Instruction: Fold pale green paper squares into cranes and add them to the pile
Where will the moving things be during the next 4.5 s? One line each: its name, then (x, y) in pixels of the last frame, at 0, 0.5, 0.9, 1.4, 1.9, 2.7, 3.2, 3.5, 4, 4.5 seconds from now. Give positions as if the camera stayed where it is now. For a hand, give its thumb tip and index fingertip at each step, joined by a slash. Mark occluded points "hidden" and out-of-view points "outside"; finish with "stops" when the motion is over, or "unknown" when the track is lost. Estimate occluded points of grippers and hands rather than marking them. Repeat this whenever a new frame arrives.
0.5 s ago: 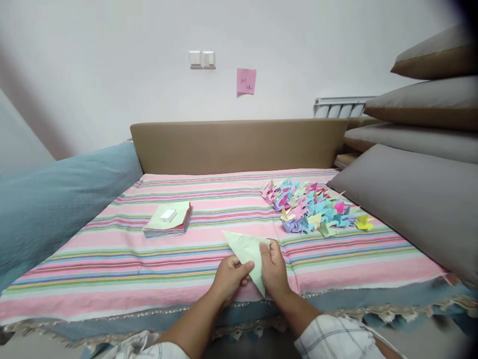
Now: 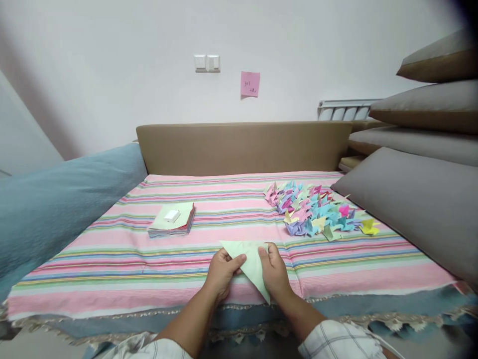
pale green origami sheet: (251, 261) (257, 258) (251, 252) (251, 252) (253, 249) (254, 251) (253, 251) (252, 254) (251, 253) (251, 258)
left hand: (247, 255)/(242, 253) (252, 284)/(254, 260) (257, 296)/(254, 260) (259, 297)/(254, 260) (254, 293)/(254, 259) (253, 290)/(255, 259) (254, 296)/(258, 264) (234, 291)/(237, 264) (228, 265)/(226, 253) (247, 277)/(248, 263)
right hand: (262, 247)/(261, 251) (257, 244)/(259, 246) (250, 240)/(251, 242) (253, 238)/(252, 236) (260, 269)/(253, 261) (287, 269)/(279, 263) (280, 270)/(273, 263) (280, 272)/(274, 266) (276, 263)/(275, 253) (273, 265)/(276, 272)

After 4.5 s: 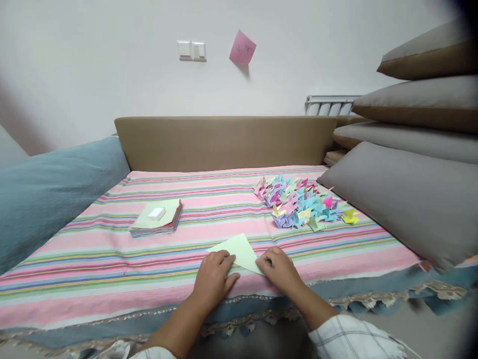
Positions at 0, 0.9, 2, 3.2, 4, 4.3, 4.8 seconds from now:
pale green origami sheet: (239, 252) (240, 257) (233, 263) (230, 249) (235, 249) stops
left hand: (235, 271)/(236, 257) (230, 269)/(225, 239) (222, 266)/(225, 266) (211, 252)/(210, 250) (245, 269)/(237, 243) (245, 268)/(237, 243) (247, 275)/(236, 243)
right hand: (261, 258)/(263, 265) (248, 282)/(236, 277) (248, 284)/(239, 279) (250, 249)/(257, 256) (250, 249)/(256, 256) (257, 249)/(257, 249) (265, 260)/(255, 258)

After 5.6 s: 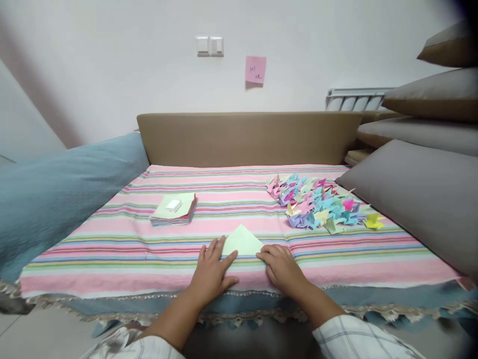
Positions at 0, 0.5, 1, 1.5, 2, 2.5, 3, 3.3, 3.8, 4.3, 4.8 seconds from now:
pale green origami sheet: (242, 242) (241, 243) (242, 243) (246, 237) (244, 247) (246, 247) (247, 245) (252, 248) (250, 248) (248, 246) (250, 251)
left hand: (233, 279)/(238, 253) (215, 259)/(213, 252) (219, 257)/(220, 257) (223, 248)/(220, 253) (230, 237)/(224, 244) (239, 252)/(233, 238) (239, 255)/(242, 242) (241, 267)/(246, 255) (243, 274)/(246, 257) (244, 261)/(241, 243) (238, 255)/(239, 237)
right hand: (270, 265)/(256, 256) (267, 261)/(257, 256) (268, 254)/(265, 251) (271, 247)/(270, 246) (258, 252)/(253, 244) (252, 258)/(247, 247) (251, 250)/(247, 241) (257, 251)/(253, 249) (255, 254)/(250, 251) (250, 257)/(246, 252) (262, 245)/(257, 239)

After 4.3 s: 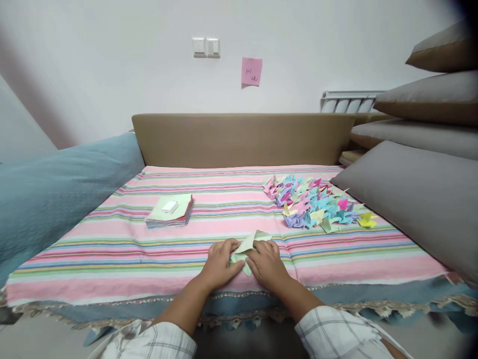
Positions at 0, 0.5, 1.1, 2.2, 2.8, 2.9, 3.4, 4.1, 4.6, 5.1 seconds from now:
pale green origami sheet: (246, 247) (248, 252) (250, 251) (247, 252) (247, 255) (247, 254) (247, 257) (249, 258) (249, 258) (245, 250)
left hand: (241, 262)/(239, 244) (235, 256)/(237, 238) (235, 256)/(236, 234) (236, 257)/(238, 233) (235, 258)/(239, 234) (234, 257)/(241, 237) (235, 258)/(245, 251) (238, 268)/(252, 256) (245, 280)/(253, 260) (238, 259)/(244, 257)
right hand: (248, 258)/(244, 253) (259, 246)/(255, 240) (270, 229)/(255, 229) (256, 239)/(248, 240) (255, 246)/(249, 248) (255, 247)/(249, 248) (255, 257)/(252, 252) (264, 261)/(258, 259) (266, 261)/(252, 255) (255, 265)/(248, 261)

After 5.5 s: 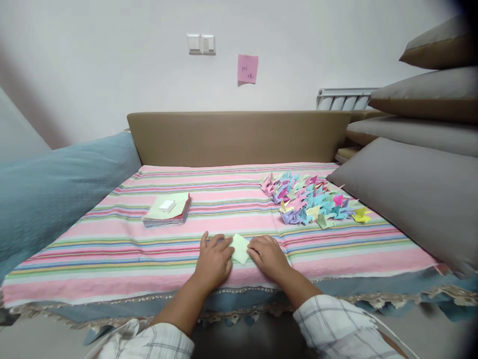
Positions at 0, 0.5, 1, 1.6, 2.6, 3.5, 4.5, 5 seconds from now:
left hand: (231, 257)/(239, 253) (240, 254)/(245, 239) (226, 247)/(230, 241) (221, 252)/(228, 247) (232, 253)/(236, 248) (234, 252)/(237, 245) (236, 252)/(238, 247) (239, 280)/(238, 257)
right hand: (249, 250)/(247, 250) (247, 252)/(248, 250) (248, 251)/(247, 249) (246, 253)/(244, 248) (244, 256)/(240, 249) stops

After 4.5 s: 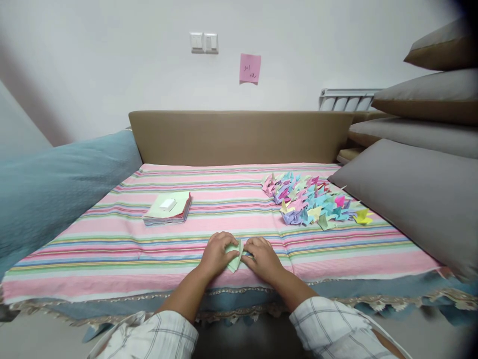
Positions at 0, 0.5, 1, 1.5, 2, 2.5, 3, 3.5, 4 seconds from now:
left hand: (236, 252)/(239, 247) (239, 281)/(238, 257) (238, 267)/(240, 263) (238, 271)/(240, 257) (240, 268)/(240, 260) (241, 261)/(237, 252) (245, 260)/(242, 251) (244, 261)/(240, 257) (236, 258)/(232, 260)
right hand: (241, 257)/(240, 251) (242, 257)/(240, 251) (243, 257)/(241, 253) (244, 253)/(241, 251) (243, 250)/(241, 252) (252, 252)/(244, 244) (252, 259)/(244, 250) (247, 258)/(244, 255) (246, 255)/(245, 257)

